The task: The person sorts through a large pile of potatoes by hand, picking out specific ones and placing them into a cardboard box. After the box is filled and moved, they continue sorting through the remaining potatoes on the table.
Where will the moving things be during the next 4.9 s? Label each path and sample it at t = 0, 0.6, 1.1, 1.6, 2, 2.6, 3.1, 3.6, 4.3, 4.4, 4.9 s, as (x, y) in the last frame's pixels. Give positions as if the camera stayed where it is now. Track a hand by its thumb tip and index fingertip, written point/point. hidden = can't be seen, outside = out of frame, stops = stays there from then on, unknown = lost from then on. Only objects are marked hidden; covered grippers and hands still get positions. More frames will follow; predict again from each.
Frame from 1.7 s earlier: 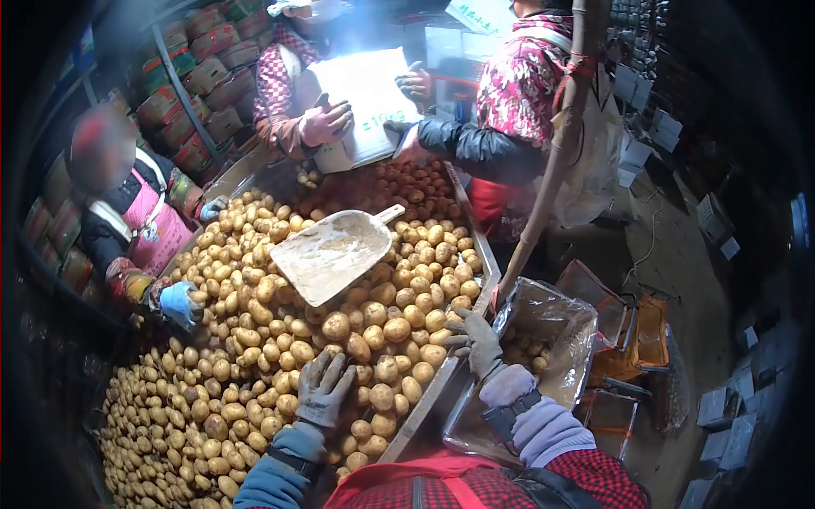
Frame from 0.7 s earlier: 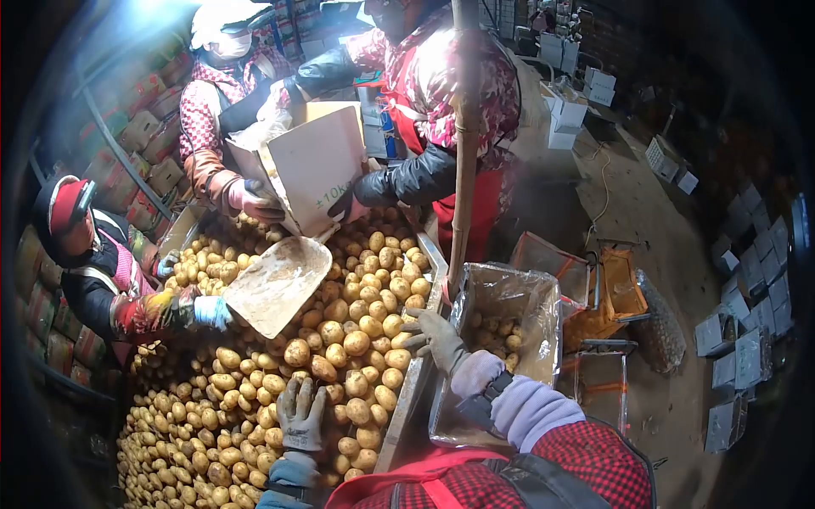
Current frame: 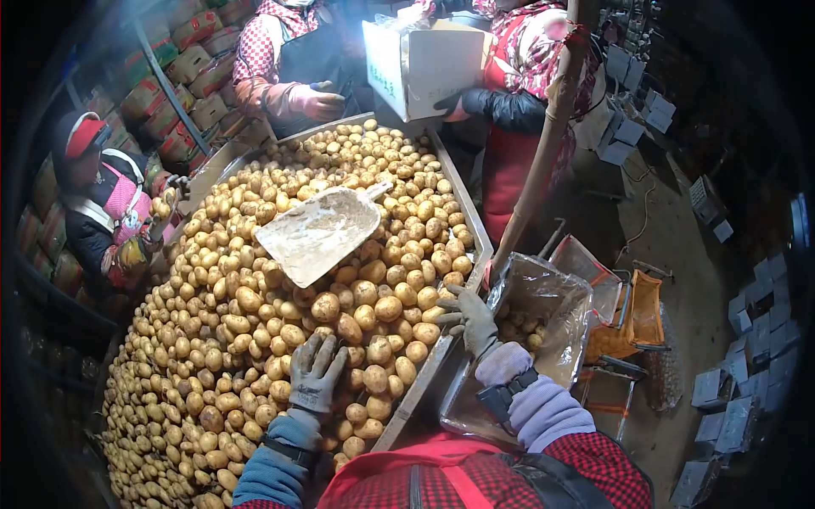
left hand: (341, 377)/(345, 350) (341, 374)/(344, 351) (344, 373)/(345, 353) (345, 373)/(345, 351) (343, 373)/(345, 350) (339, 372)/(344, 349) (337, 378)/(341, 354) (244, 461)/(223, 440) (225, 427)/(210, 392) (226, 427)/(211, 394) (281, 427)/(254, 381)
right hand: (464, 289)/(449, 286) (464, 289)/(449, 286) (465, 291)/(451, 287) (465, 291)/(450, 287) (464, 291)/(450, 287) (465, 290)/(451, 287) (458, 295)/(448, 287) (393, 359)/(385, 342) (393, 364)/(388, 344) (391, 365)/(385, 346) (297, 401)/(287, 377)

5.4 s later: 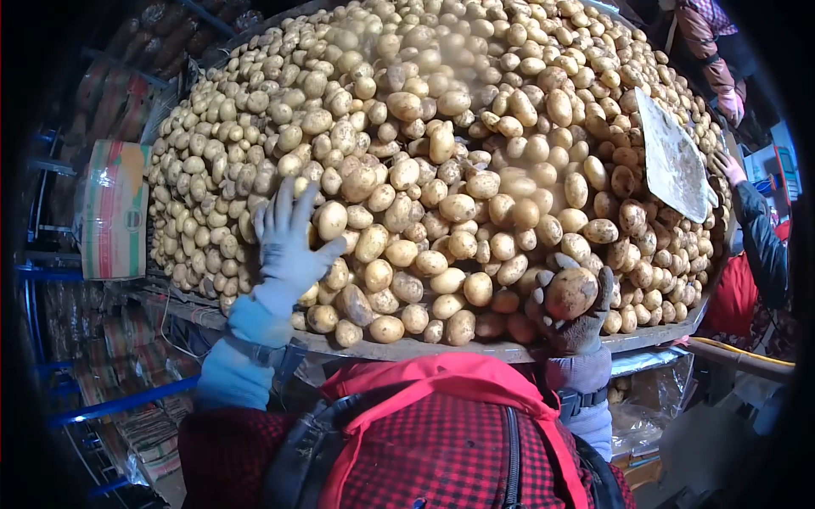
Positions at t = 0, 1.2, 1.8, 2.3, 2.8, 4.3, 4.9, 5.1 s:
large dirt-stained potato: (570, 293) (571, 287) (598, 329) (572, 497) hidden hidden hidden hidden
left hand: (336, 232)/(305, 177) (330, 292)/(350, 267) (411, 264)/(427, 222) (451, 178)/(473, 151) (443, 199)/(462, 159) (431, 146)/(453, 108) (422, 267)/(440, 195) (442, 256)/(458, 183)
right hand: (610, 268)/(559, 257) (607, 271)/(571, 241) (643, 323)/(603, 287) (568, 485)/(583, 499) (672, 431)/(680, 403) (549, 278)/(521, 257) (556, 274)/(524, 251) (562, 274)/(525, 252)

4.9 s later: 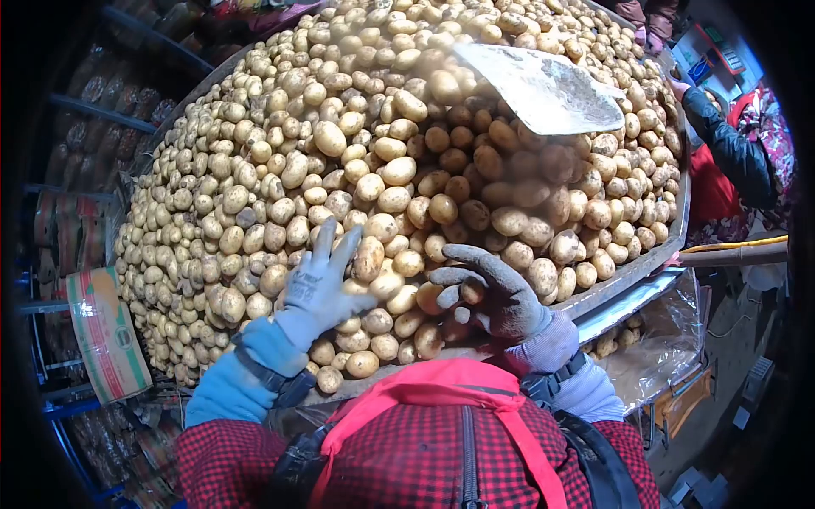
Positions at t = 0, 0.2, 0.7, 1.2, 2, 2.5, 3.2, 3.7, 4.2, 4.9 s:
white plastic scoop: (545, 90) (545, 90) (545, 90) (545, 90) (637, 121) (639, 136) (635, 146) stops
left hand: (366, 299)/(354, 227) (380, 282)/(365, 209) (404, 185)/(410, 124) (432, 110)/(423, 68) (619, 105)/(615, 104) (633, 138)/(626, 133) (428, 252)/(424, 181) (496, 168)/(510, 123) (456, 122)/(448, 66) (463, 215)/(467, 175)
right hand: (483, 262)/(446, 250) (487, 261)/(446, 251) (486, 258)/(447, 250) (494, 254)/(454, 245) (503, 251)/(471, 246) (515, 243)/(481, 232) (514, 249)/(483, 227) (493, 267)/(474, 229) (497, 292)/(491, 227) (493, 308)/(501, 222)

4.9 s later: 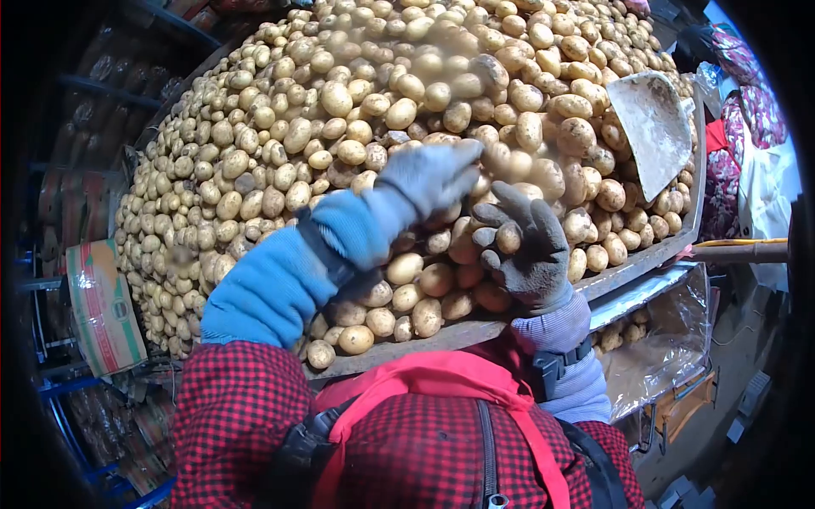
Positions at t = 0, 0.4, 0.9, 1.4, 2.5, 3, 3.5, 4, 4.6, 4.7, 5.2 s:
left hand: (470, 182)/(475, 142) (359, 170)/(359, 107) (386, 144)/(401, 100) (389, 64)/(384, 25) (388, 173)/(379, 134) (439, 187)/(395, 130) (448, 147)/(428, 112) (484, 93)/(457, 60) (531, 51)/(500, 26) (549, 49)/(518, 24) (386, 101)/(367, 61)
right hand: (499, 278)/(510, 187) (504, 260)/(497, 190) (506, 249)/(496, 190) (499, 257)/(495, 190) (492, 254)/(506, 191) (503, 247)/(499, 191) (522, 212)/(492, 190) (520, 212)/(491, 191) (517, 227)/(496, 192) (517, 229)/(498, 193) (498, 243)/(493, 191)

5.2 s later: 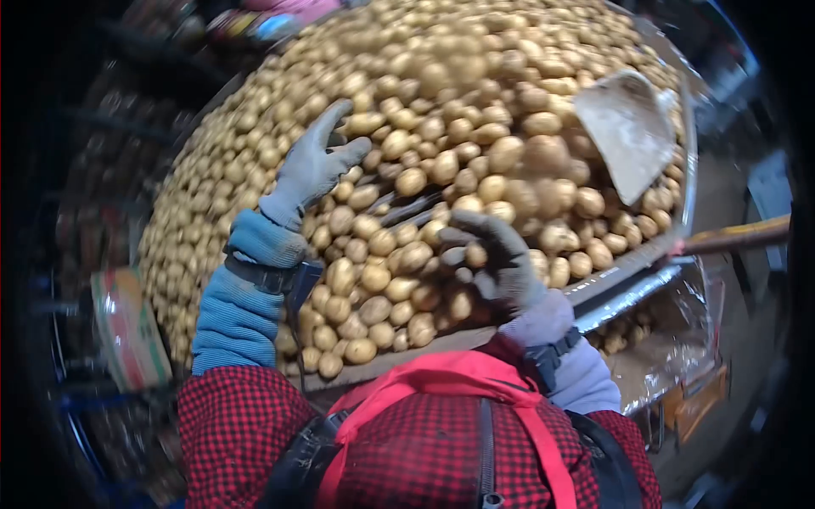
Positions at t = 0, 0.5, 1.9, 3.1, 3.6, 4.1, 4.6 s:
small round potato: (476, 255) (472, 254) (448, 248) (450, 248) (447, 259) (442, 265) (448, 261)
small oval potato: hidden hidden hidden hidden hidden (411, 196) (433, 243)
left hand: (364, 146)/(348, 108) (375, 211)/(375, 203) (410, 227)/(411, 179) (410, 149)/(411, 119) (397, 152)/(405, 128) (420, 213)/(423, 187) (358, 127)/(334, 107)
right hand: (466, 260)/(459, 215) (460, 272)/(460, 214) (459, 217)/(424, 216) (467, 211)/(423, 219) (460, 222)/(422, 246) (451, 221)/(409, 239) (452, 222)/(415, 227)

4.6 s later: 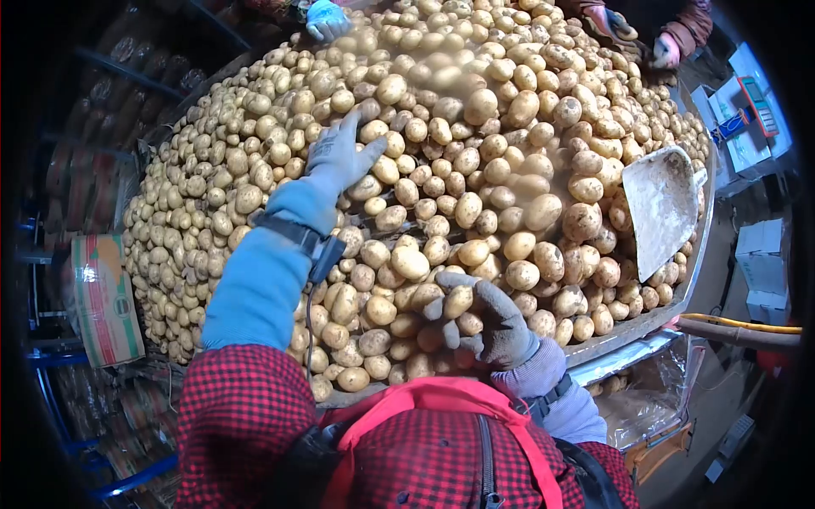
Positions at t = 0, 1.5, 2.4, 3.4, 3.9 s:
medium yellow potato: hidden hidden hidden (361, 153) (439, 120)
left hand: (387, 142)/(362, 111) (428, 130)/(431, 108) (450, 292)/(467, 264) (384, 213)/(371, 168) (461, 134)/(435, 103)
right hand: (482, 284)/(440, 278) (487, 281)/(445, 278) (492, 295)/(459, 264) (485, 278)/(448, 271) (485, 276)/(441, 276)

